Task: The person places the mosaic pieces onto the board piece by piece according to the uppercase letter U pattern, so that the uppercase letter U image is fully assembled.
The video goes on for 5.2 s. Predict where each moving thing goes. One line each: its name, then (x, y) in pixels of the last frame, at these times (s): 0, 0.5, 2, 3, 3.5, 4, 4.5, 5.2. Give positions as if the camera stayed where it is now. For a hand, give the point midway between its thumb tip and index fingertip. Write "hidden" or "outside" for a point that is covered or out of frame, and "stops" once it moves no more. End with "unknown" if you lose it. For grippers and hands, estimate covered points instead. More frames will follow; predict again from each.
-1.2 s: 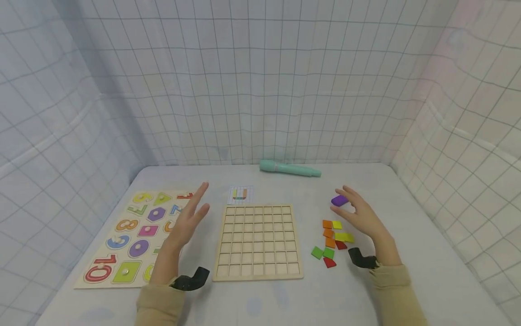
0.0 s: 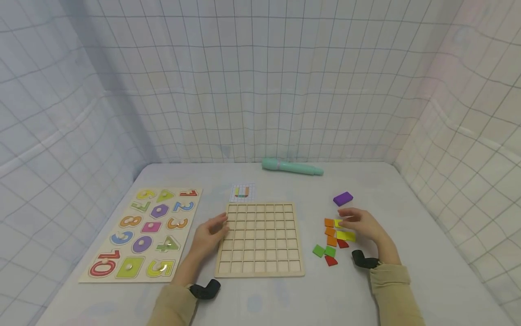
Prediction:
yellow square tile: (338, 223) (339, 223) (338, 218) (260, 208) (242, 212) stops
right hand: (330, 217) (329, 221) (329, 218) (251, 208) (234, 212) (232, 215) (233, 215) (269, 207)

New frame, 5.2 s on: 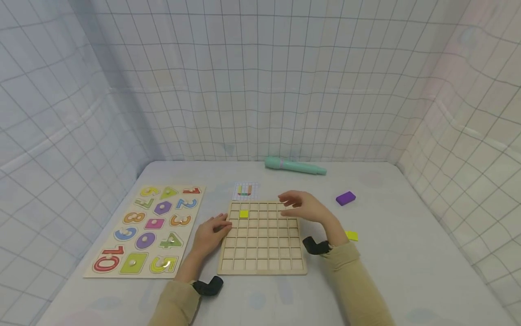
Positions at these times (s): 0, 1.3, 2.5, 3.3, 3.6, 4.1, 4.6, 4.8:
right hand: (272, 205) (339, 223) (345, 231) (347, 232) (347, 233) (345, 234) (345, 230) (343, 225)

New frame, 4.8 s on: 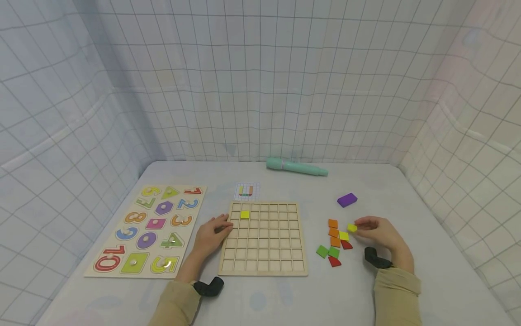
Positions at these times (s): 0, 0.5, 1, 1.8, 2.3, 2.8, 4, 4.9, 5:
yellow square tile: (352, 227) (331, 213) (278, 214) (244, 222) stops
right hand: (345, 227) (325, 215) (272, 216) (237, 221) (237, 222) (239, 221) (309, 215) (332, 221) (332, 221)

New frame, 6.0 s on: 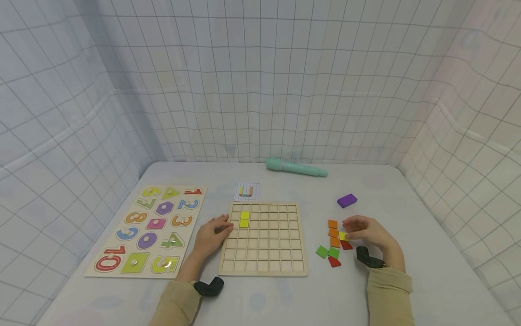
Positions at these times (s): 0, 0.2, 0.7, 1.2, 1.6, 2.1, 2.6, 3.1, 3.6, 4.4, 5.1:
yellow square tile: (343, 235) (343, 235) (344, 236) (343, 232) (343, 225) (306, 206) (253, 219) (243, 229) stops
right hand: (336, 229) (336, 231) (336, 233) (336, 231) (336, 224) (299, 208) (246, 219) (235, 228) (235, 231) (244, 227) (281, 222)

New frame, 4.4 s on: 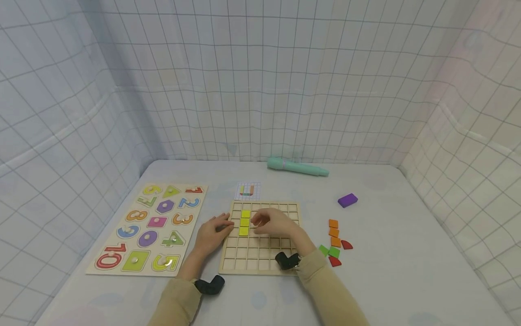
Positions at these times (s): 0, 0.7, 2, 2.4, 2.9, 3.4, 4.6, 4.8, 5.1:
red quarter-circle tile: (347, 244) (347, 244) (347, 244) (345, 244) (345, 244) (346, 243) (318, 237) (293, 233) (262, 231)
right hand: (245, 226) (282, 221) (331, 237) (335, 240) (336, 242) (336, 243) (308, 239) (284, 235) (253, 231)

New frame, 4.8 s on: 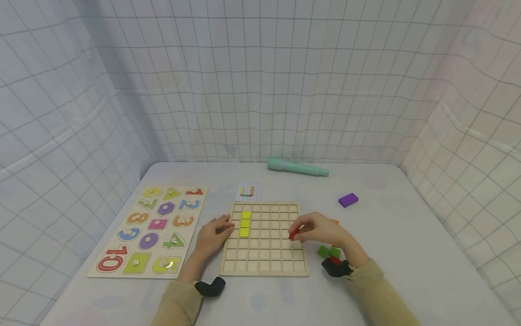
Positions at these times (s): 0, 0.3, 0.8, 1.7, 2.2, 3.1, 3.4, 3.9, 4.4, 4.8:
red quarter-circle tile: (293, 234) (262, 232) (243, 239) stops
right hand: (284, 236) (253, 232) (235, 238) (236, 239) (236, 242) (262, 229) (287, 223) (307, 232) (312, 240) (311, 244)

